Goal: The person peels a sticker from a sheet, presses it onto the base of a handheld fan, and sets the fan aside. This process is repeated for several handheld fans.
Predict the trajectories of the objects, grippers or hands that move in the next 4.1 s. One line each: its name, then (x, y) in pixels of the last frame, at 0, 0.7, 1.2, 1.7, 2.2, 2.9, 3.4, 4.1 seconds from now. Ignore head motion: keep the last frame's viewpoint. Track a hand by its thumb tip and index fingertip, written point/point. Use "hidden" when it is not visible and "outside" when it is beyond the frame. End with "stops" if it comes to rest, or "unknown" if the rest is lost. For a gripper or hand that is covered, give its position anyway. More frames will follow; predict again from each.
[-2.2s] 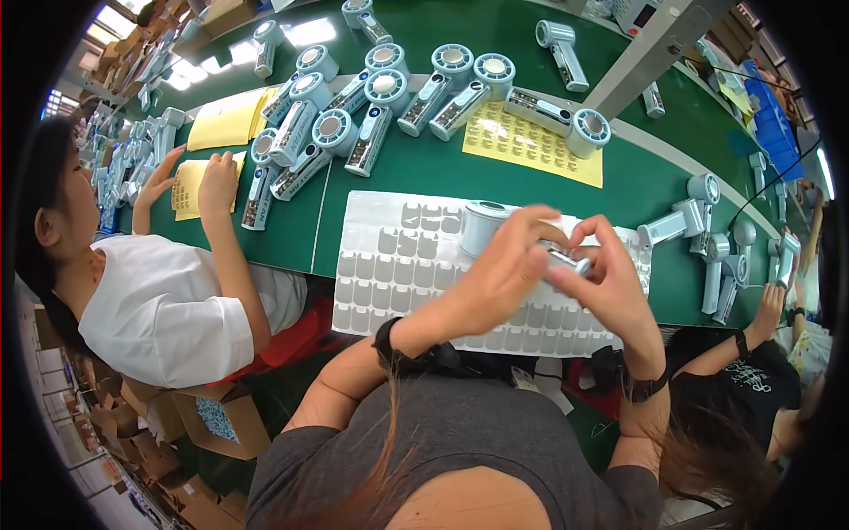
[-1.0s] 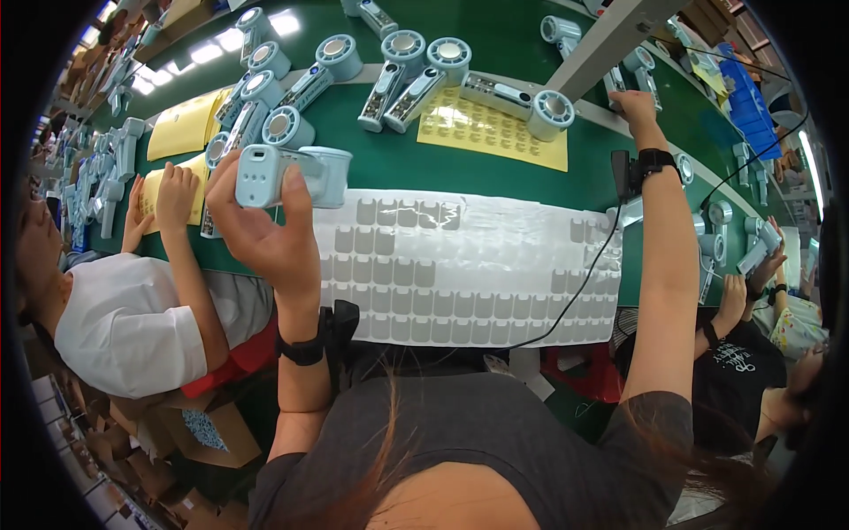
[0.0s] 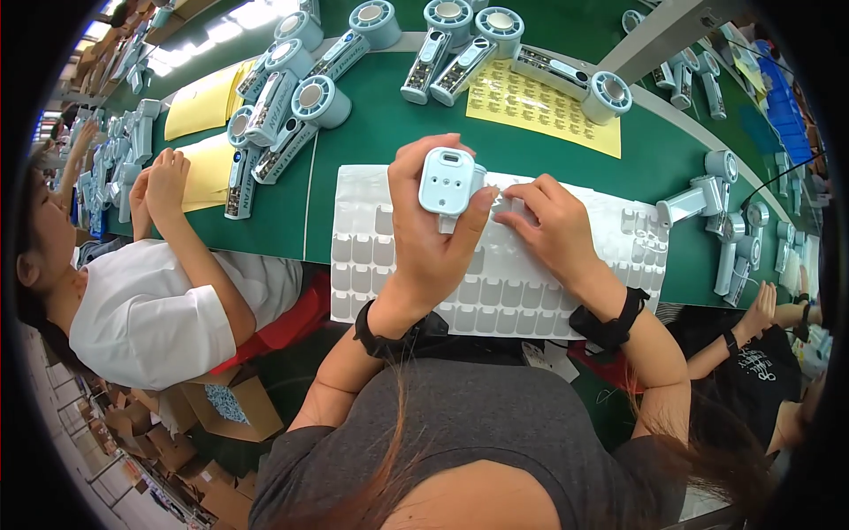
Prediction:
light blue handheld fan: (451, 183) (453, 190) (491, 217) (497, 235) (501, 220) (500, 217) (501, 216) (514, 200)
gray notched sticker: hidden hidden (546, 123) (526, 166) (536, 221) (515, 225) (515, 223) (577, 221)
left hand: (490, 194)/(445, 140) (493, 199)/(453, 147) (524, 228)/(508, 171) (515, 244)/(521, 198) (542, 255)/(516, 179) (537, 266)/(515, 179) (533, 263)/(517, 182) (577, 260)/(568, 189)
right hand: (507, 211)/(511, 195) (504, 215)/(513, 208) (562, 136)/(567, 128) (548, 150)/(550, 144) (574, 204)/(569, 203) (542, 229)/(545, 223) (540, 226)/(546, 222) (560, 232)/(568, 204)

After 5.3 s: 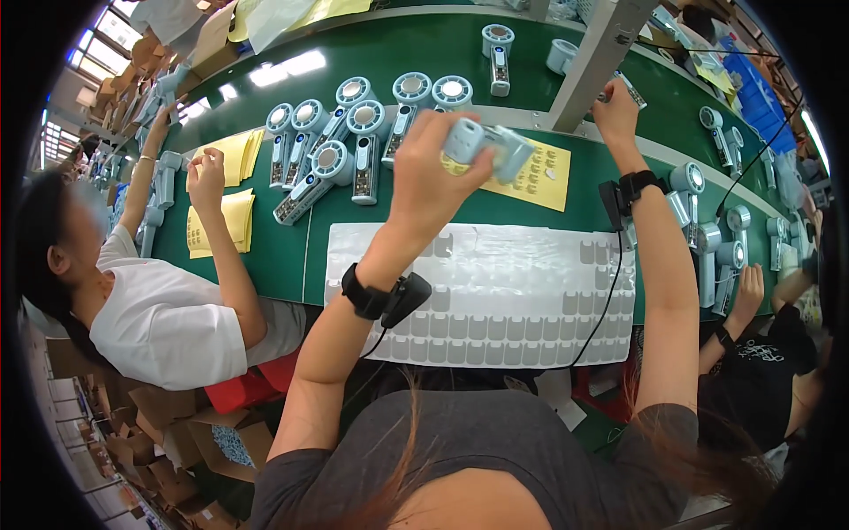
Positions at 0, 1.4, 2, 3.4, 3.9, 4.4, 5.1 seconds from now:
light blue handheld fan: (486, 146) (450, 233) (462, 254) (464, 238) (611, 106) (613, 114) (613, 114)
light blue handheld fan: (314, 180) (314, 180) (314, 180) (314, 180) (314, 180) (290, 224) (423, 250)
left hand: (490, 162)/(478, 131) (473, 251)/(439, 200) (515, 332)/(510, 239) (512, 270)/(497, 211) (291, 223)/(271, 204) (297, 199)/(264, 194) (455, 250)/(405, 225)
right hand: (590, 91)/(604, 88) (583, 300)/(589, 292) (517, 279)/(541, 242) (549, 266)/(560, 245) (644, 134)/(651, 132) (600, 146)/(608, 135) (597, 251)/(596, 237)

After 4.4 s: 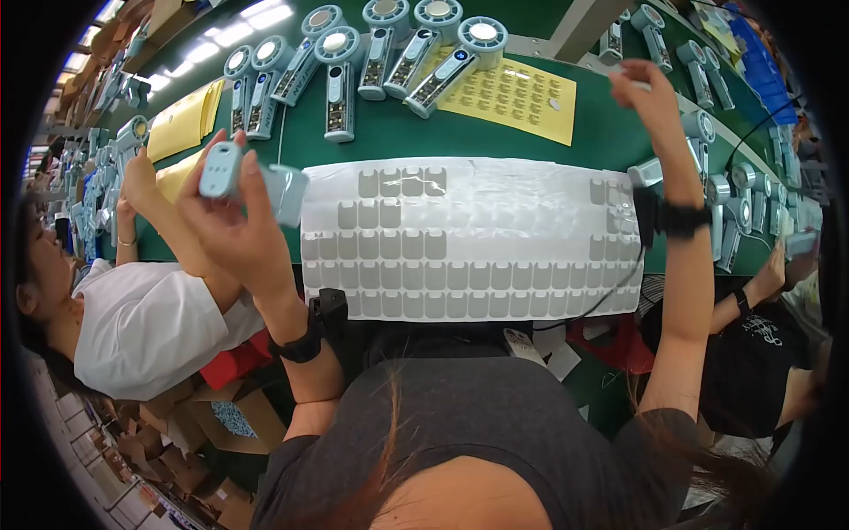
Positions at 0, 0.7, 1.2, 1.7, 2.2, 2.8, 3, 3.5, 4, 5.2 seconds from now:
light blue handheld fan: (252, 182) (420, 197) (445, 209) (455, 218) (485, 213) (487, 219) (486, 220) (487, 221) hidden (482, 208)
gray notched sticker: hidden hidden hidden hidden (542, 222) (502, 234) (501, 235) (503, 235) hidden (500, 222)
left hand: (256, 150)/(217, 152) (458, 196)/(394, 169) (483, 210)/(427, 175) (492, 220)/(440, 180) (531, 270)/(499, 167) (528, 284)/(512, 176) stops
right hand: (613, 81)/(621, 72) (609, 195)/(609, 180) (608, 195)/(612, 189) (603, 209)/(606, 203) (561, 233)/(579, 209) (525, 244)/(543, 214) (524, 249)/(543, 218) (530, 243)/(544, 222) unknown

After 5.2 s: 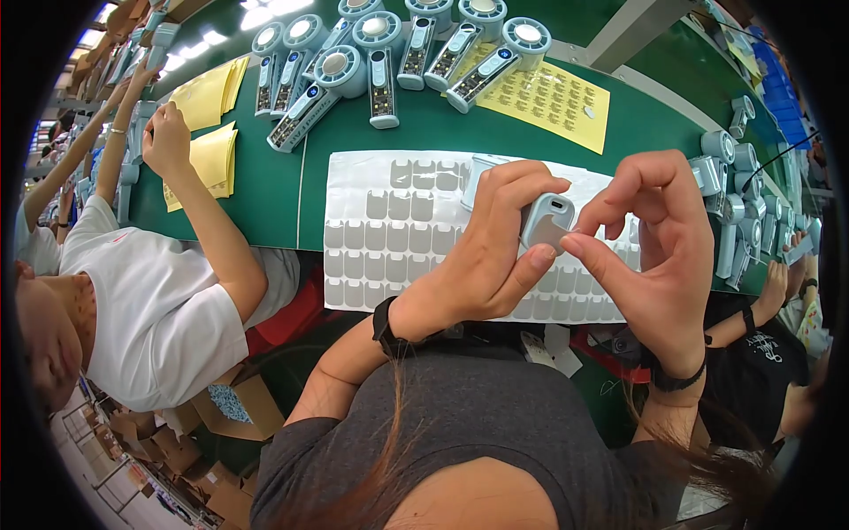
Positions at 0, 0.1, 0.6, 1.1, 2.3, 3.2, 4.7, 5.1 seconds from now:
light blue handheld fan: (533, 215) (536, 215) (529, 224) (538, 241) (618, 177) (697, 82) stops
light blue handheld fan: (381, 69) (381, 69) (381, 69) (381, 69) (381, 69) (415, 143) (493, 181) (492, 186)
gray notched sticker: hidden hidden hidden hidden hidden hidden (616, 253) (514, 198)
left hand: (554, 251)/(558, 181) (553, 251)/(558, 181) (549, 250)/(550, 178) (552, 253)/(551, 183) (460, 130)/(424, 96) (403, 120)/(345, 87) (533, 232)/(504, 134) (516, 250)/(511, 143)
right hand: (570, 242)/(613, 188) (571, 240)/(616, 187) (564, 227)/(611, 170) (562, 223)/(601, 166) (673, 187)/(650, 161) (638, 238)/(637, 224) (631, 254)/(636, 246) (539, 195)/(554, 123)

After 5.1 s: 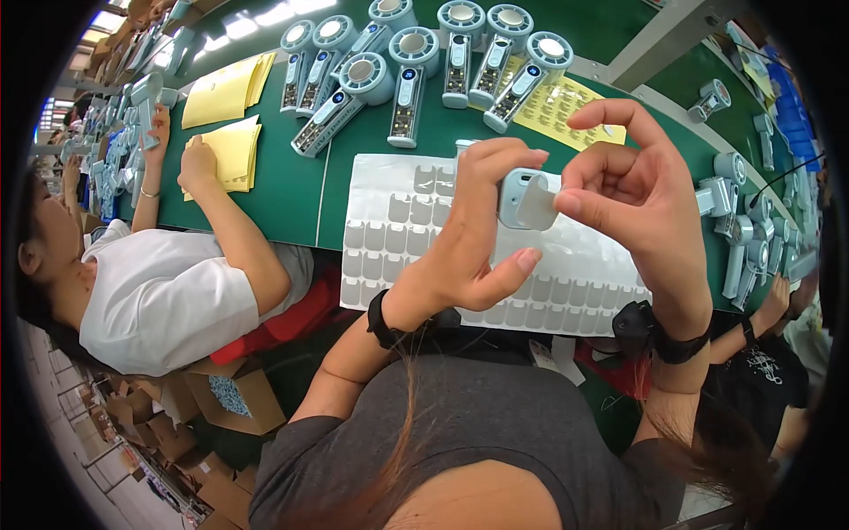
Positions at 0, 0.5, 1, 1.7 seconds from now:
light blue handheld fan: (515, 193) (512, 196) (517, 194) (641, 185)
left hand: (534, 257)/(534, 153) (530, 255)/(540, 162) (533, 241)/(542, 164) (418, 134)/(376, 116)
right hand: (560, 203)/(577, 135) (551, 203)/(575, 138) (547, 201)/(582, 139) (699, 183)/(698, 173)

